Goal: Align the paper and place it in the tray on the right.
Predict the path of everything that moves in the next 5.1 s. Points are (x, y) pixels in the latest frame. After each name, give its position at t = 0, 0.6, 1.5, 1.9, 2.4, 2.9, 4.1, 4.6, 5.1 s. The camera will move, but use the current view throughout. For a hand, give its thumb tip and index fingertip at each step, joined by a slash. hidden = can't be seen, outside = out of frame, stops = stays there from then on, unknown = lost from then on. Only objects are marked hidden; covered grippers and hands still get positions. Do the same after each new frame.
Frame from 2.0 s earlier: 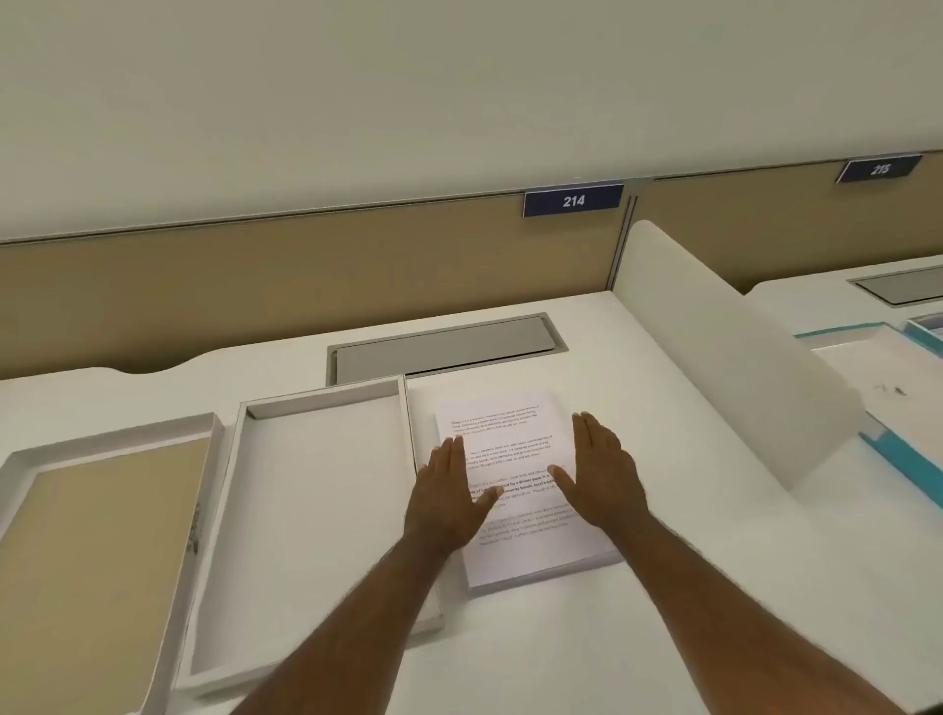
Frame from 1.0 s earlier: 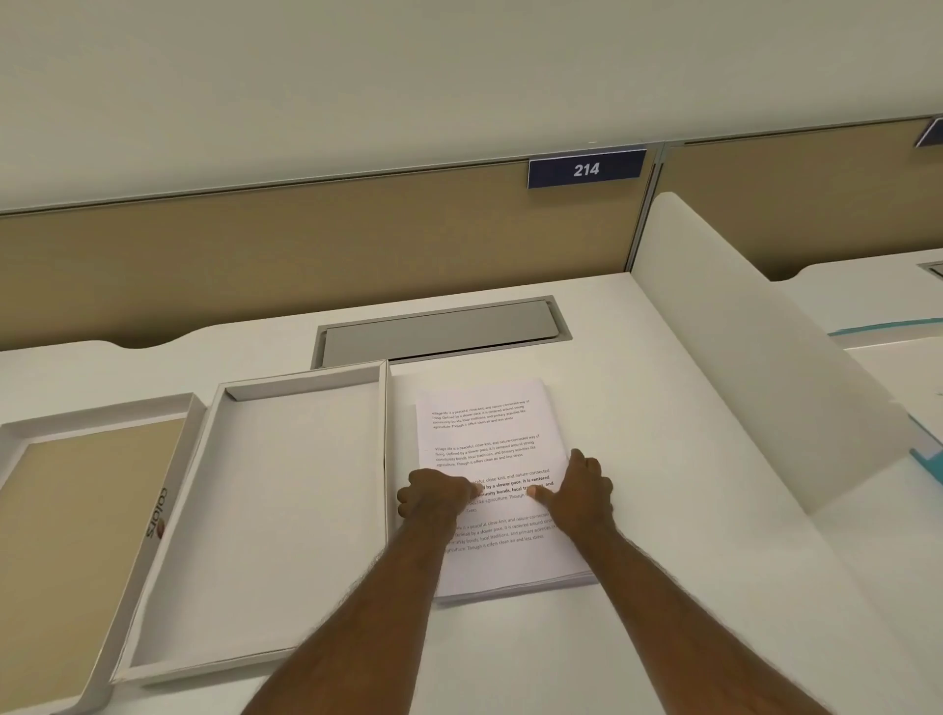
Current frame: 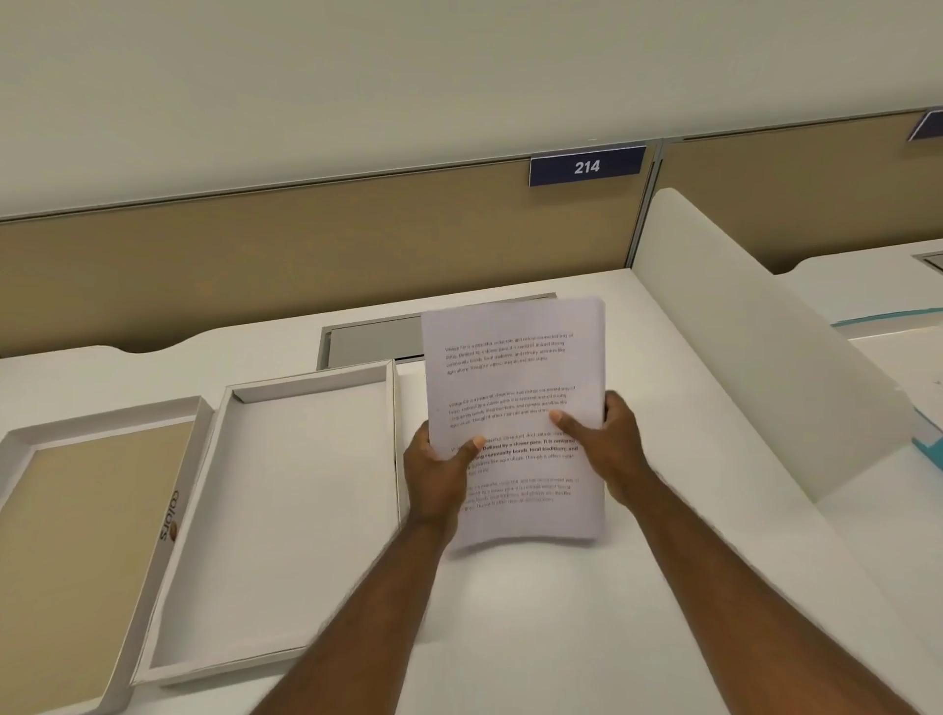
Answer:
stack of printed paper: (516, 423) (522, 420) (518, 418) (519, 409) (470, 400) (308, 473) (291, 498) stops
left hand: (483, 444)/(462, 422) (481, 397)/(441, 370) (427, 326)/(447, 335) (466, 424)/(447, 401) (409, 398)/(399, 388) (243, 480)/(235, 471) (234, 530)/(229, 498) (241, 531)/(243, 498) (262, 523)/(244, 493)
right hand: (549, 416)/(576, 404) (560, 395)/(601, 361) (618, 318)/(596, 320) (563, 431)/(589, 406) (521, 398)/(535, 379) (358, 458)/(373, 442) (339, 493)/(364, 478) (329, 477)/(380, 461) (324, 480)/(361, 475)

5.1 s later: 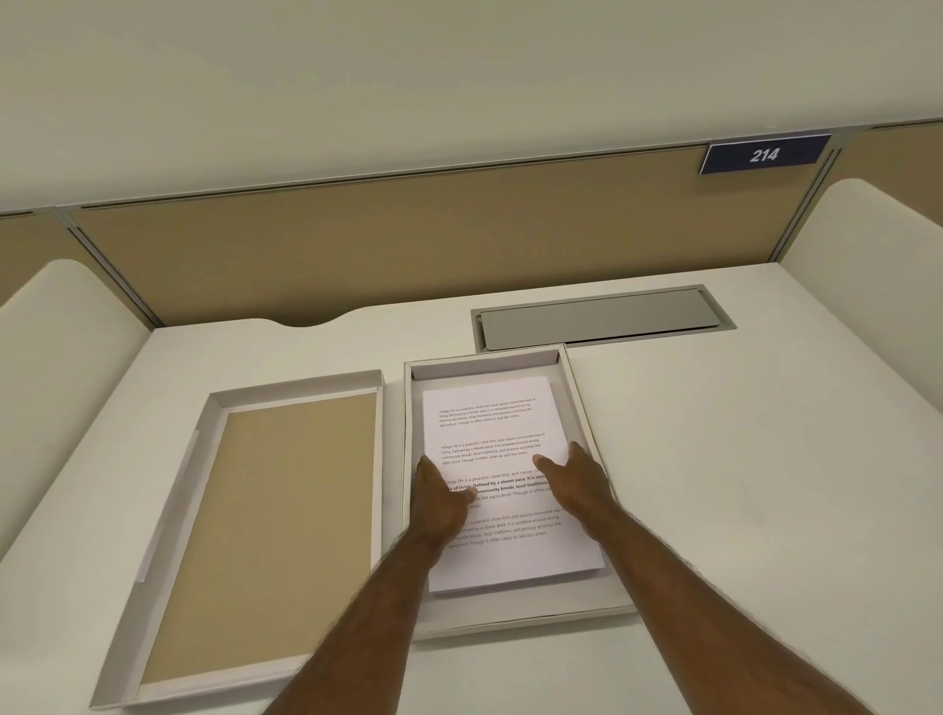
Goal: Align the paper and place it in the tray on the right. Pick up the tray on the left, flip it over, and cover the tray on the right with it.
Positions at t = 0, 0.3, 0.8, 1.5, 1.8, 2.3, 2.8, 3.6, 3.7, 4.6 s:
green and white box lid with brown interior: (271, 519) (271, 519) (271, 519) (271, 519) (290, 515) (284, 483) (347, 364) (429, 255) (440, 230) (479, 341)
left hand: (472, 493)/(446, 464) (489, 485)/(438, 447) (464, 472)/(441, 432) (251, 541)/(208, 495) (183, 568)/(138, 537) (115, 560)/(141, 526) (210, 463)/(200, 385) (432, 368)/(389, 332) (460, 369)/(428, 342) (377, 404)/(393, 416)
right hand: (537, 455)/(559, 453) (531, 463)/(552, 439) (482, 460)/(489, 411) (357, 495)/(364, 439) (362, 521)/(373, 457) (369, 492)/(367, 446) (481, 391)/(465, 324) (334, 310)/(374, 261) (352, 307)/(404, 261) (587, 329)/(577, 304)

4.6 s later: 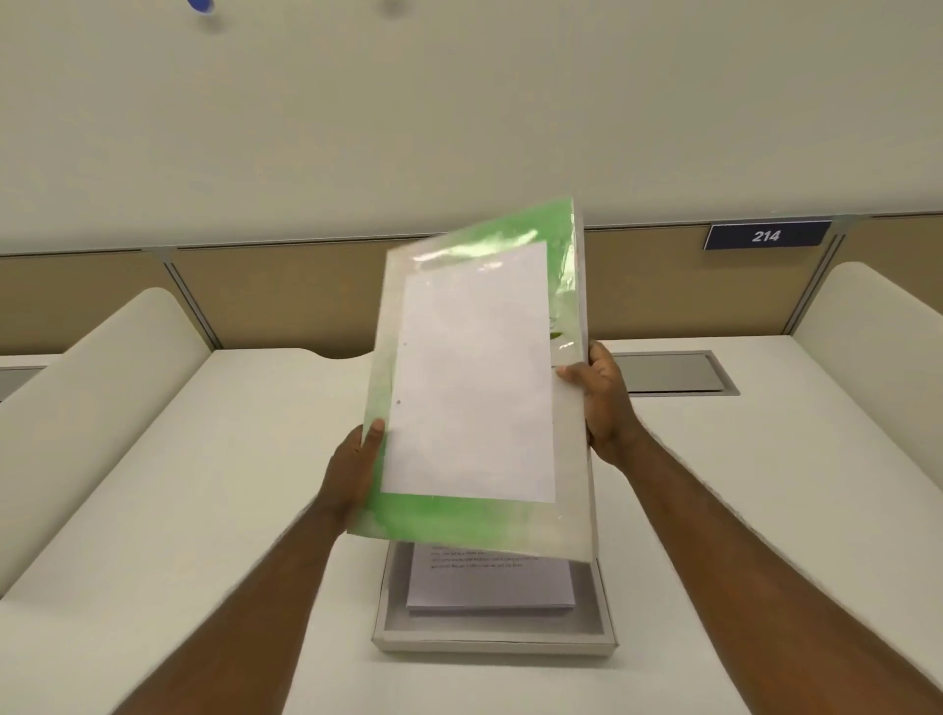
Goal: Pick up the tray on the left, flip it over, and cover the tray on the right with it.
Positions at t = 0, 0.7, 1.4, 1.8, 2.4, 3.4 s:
green and white box lid with brown interior: (476, 380) (491, 464) (495, 498) (498, 498) (498, 506) (495, 512)
left hand: (379, 424)/(393, 438) (393, 492)/(393, 479) (399, 528)/(396, 494) (411, 528)/(397, 495) (414, 545)/(396, 510) (419, 543)/(403, 508)
right hand: (559, 375)/(554, 353) (563, 444)/(578, 428) (570, 479)/(577, 458) (567, 487)/(578, 462) (560, 506)/(577, 474) (549, 511)/(574, 478)

